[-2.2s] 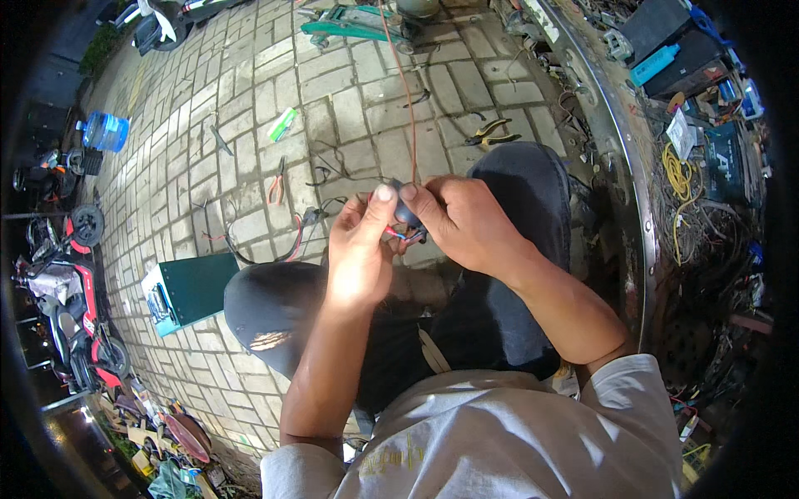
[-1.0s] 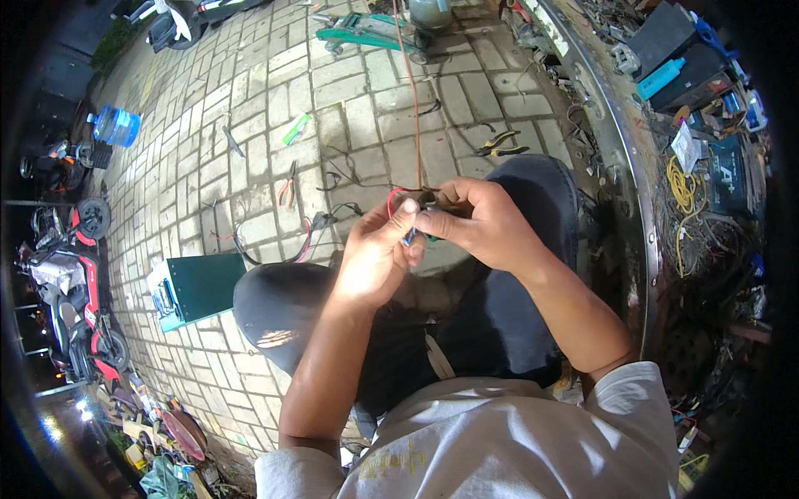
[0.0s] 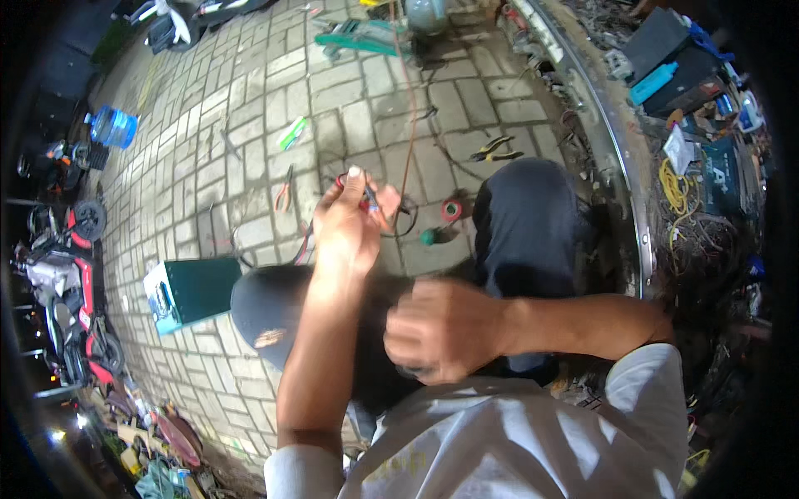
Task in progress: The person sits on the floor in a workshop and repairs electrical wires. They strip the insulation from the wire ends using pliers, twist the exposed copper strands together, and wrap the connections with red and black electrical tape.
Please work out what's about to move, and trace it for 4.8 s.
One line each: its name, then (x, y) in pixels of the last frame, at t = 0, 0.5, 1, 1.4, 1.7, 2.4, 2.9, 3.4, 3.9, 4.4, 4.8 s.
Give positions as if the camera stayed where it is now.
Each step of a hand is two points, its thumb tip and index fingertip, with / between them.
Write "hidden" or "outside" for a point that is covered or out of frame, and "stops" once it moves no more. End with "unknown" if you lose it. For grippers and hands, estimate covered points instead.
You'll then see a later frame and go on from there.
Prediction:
small black voltage tester: (415, 367) (633, 200) hidden hidden hidden hidden hidden hidden hidden hidden hidden
long orange cable with red and black leads: (413, 125) (457, 132) (426, 92) (412, 69) (372, 137) (392, 139) (380, 130) (360, 73) outside hidden hidden
left hand: (351, 172)/(358, 177) (378, 207)/(378, 206) (406, 221)/(408, 193) (366, 173)/(358, 171) (369, 156)/(357, 145) (370, 159)/(347, 153) (358, 160)/(345, 143) (251, 141)/(263, 121) (344, 102)/(351, 102) unknown
right hand: (427, 366)/(410, 340) (624, 191)/(641, 189) (569, 140)/(569, 107) (392, 169)/(402, 164) (399, 141)/(403, 139) (415, 139)/(431, 158) (431, 139)/(430, 132) (419, 245)/(416, 225) (378, 86)/(359, 66) unknown

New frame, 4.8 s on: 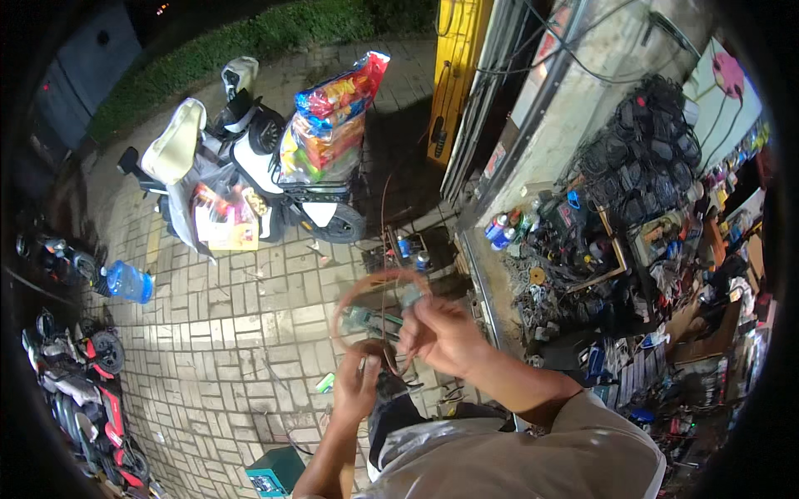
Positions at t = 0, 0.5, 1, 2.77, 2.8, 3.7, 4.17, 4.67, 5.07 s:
long orange cable with red and black leads: (375, 279) (477, 119) (390, 75) (412, 87) (413, 87) (417, 47) (433, 65) outside (319, 31)
left hand: (377, 359)/(381, 350) (403, 184)/(388, 160) (391, 346)/(389, 351) (427, 162)/(433, 168) (426, 164)/(432, 170) (421, 68)/(425, 78) (428, 106)/(428, 108) (410, 34)/(405, 39) (399, 91)/(399, 95)
right hand: (425, 308)/(402, 307) (428, 186)/(426, 188) outside (429, 77)/(429, 77) (429, 84)/(430, 84) (438, 55)/(440, 52) (468, 21)/(461, 21) (418, 37)/(411, 26) unknown

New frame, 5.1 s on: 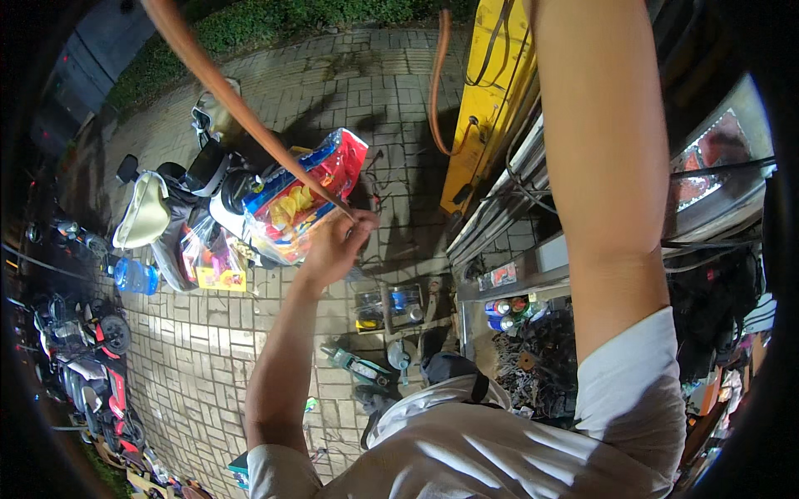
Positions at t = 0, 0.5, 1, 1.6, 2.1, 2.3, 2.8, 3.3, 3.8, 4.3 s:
long orange cable with red and black leads: (247, 119) (447, 54) outside outside (425, 71) (439, 107) (393, 223) (406, 244) (465, 140) outside
left hand: (366, 223)/(368, 221) outside outside outside outside outside/(470, 0) (397, 300)/(399, 301) (351, 168)/(375, 180) (381, 270)/(383, 261) outside

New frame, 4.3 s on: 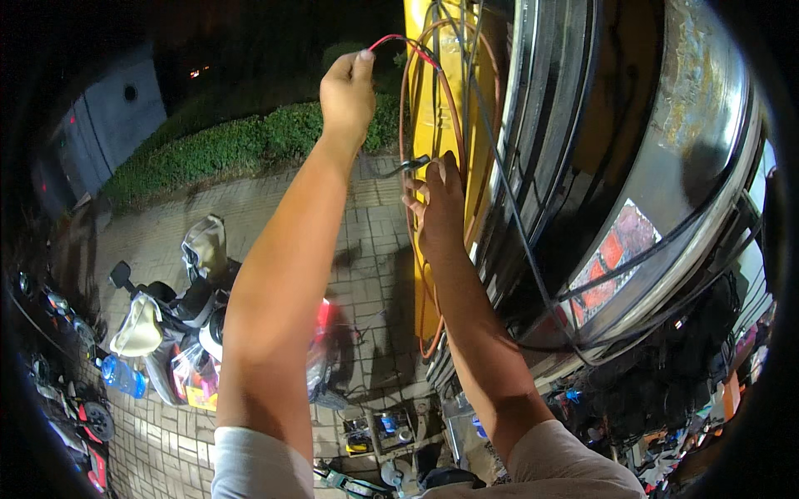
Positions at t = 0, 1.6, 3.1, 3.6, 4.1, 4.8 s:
long orange cable with red and black leads: (454, 119) (467, 122) hidden hidden (428, 247) hidden
left hand: (368, 56)/(376, 64) (460, 15)/(445, 20) unknown
right hand: (433, 161)/(438, 156) (411, 236)/(421, 221) (541, 418)/(539, 410) (546, 418)/(544, 414) (509, 426)/(509, 426) outside

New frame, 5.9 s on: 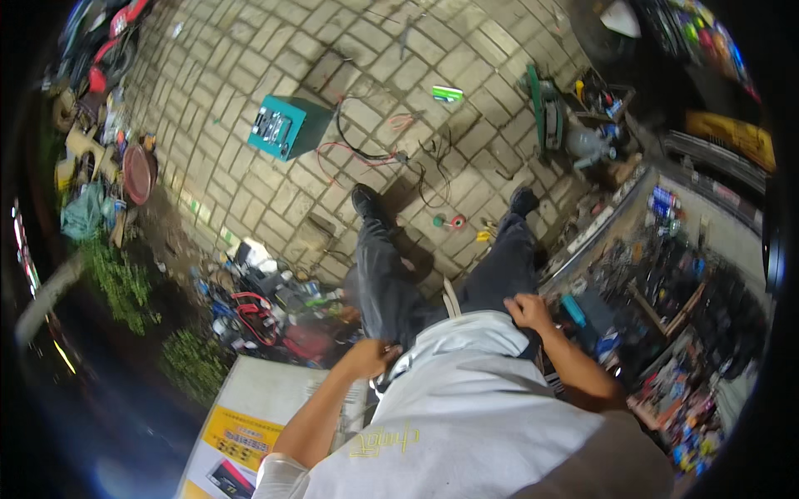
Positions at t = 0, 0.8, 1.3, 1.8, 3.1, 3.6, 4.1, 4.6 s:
thin red wire with stripped ends: (321, 155) (338, 150) (357, 168) (383, 191) (453, 235) (449, 235) (426, 251) (437, 209)
thick black cable with connector and red and black leads: (350, 146) (350, 146) (350, 146) (357, 155) (388, 302) (379, 307) (402, 277) (403, 256)
left hand: (398, 351)/(391, 352) (376, 167)/(371, 163) (398, 185)/(395, 182) (348, 111)/(342, 109) (414, 274)/(426, 264) (400, 279)/(400, 275) (422, 249)/(424, 247) (419, 222)/(424, 218)
right hand: (508, 303)/(517, 308) (411, 190)/(414, 192) (403, 172)/(397, 172) (422, 196)/(411, 191) (416, 286)/(413, 279) (417, 285)/(414, 279) (428, 264)/(429, 254) (422, 227)/(420, 223)

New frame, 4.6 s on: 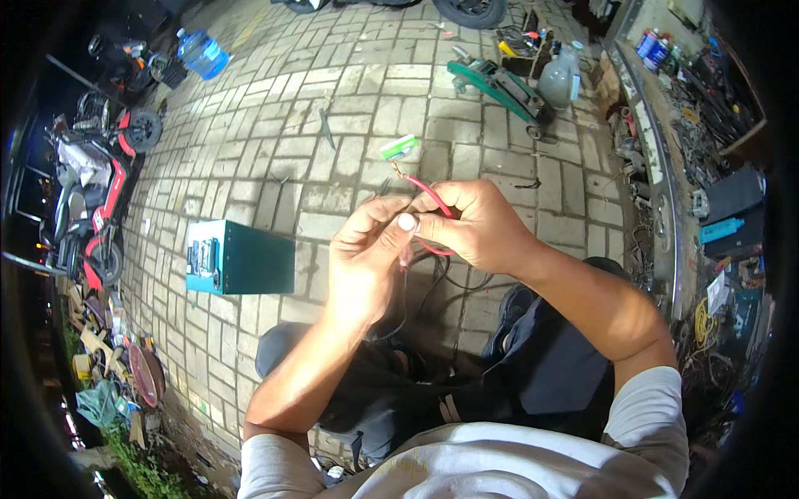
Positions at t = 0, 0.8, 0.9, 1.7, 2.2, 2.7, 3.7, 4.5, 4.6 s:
thin red wire with stripped ends: (439, 207) (443, 289) (432, 308) (496, 239) (443, 306) (456, 250) (418, 295) (491, 279) (489, 279)
thick black cable with connector and red and black leads: (403, 306) (384, 296) (392, 306) (417, 363) (401, 328) (386, 295) (361, 271) (406, 316) (403, 318)
left hand: (399, 216)/(406, 207) (396, 232)/(408, 222) (415, 253)/(421, 248) (446, 298)/(452, 273) (432, 306)/(422, 316) (405, 315)/(393, 292) (274, 225)/(365, 190) (419, 251)/(431, 254) (421, 253)/(432, 254)
right hand: (414, 223)/(410, 225) (445, 242)/(438, 268) (453, 254)/(445, 287) (464, 289)/(470, 287) (459, 311)/(457, 301) (456, 292)/(458, 281) (401, 261)/(402, 242) (464, 233)/(456, 224) (464, 231)/(457, 228)

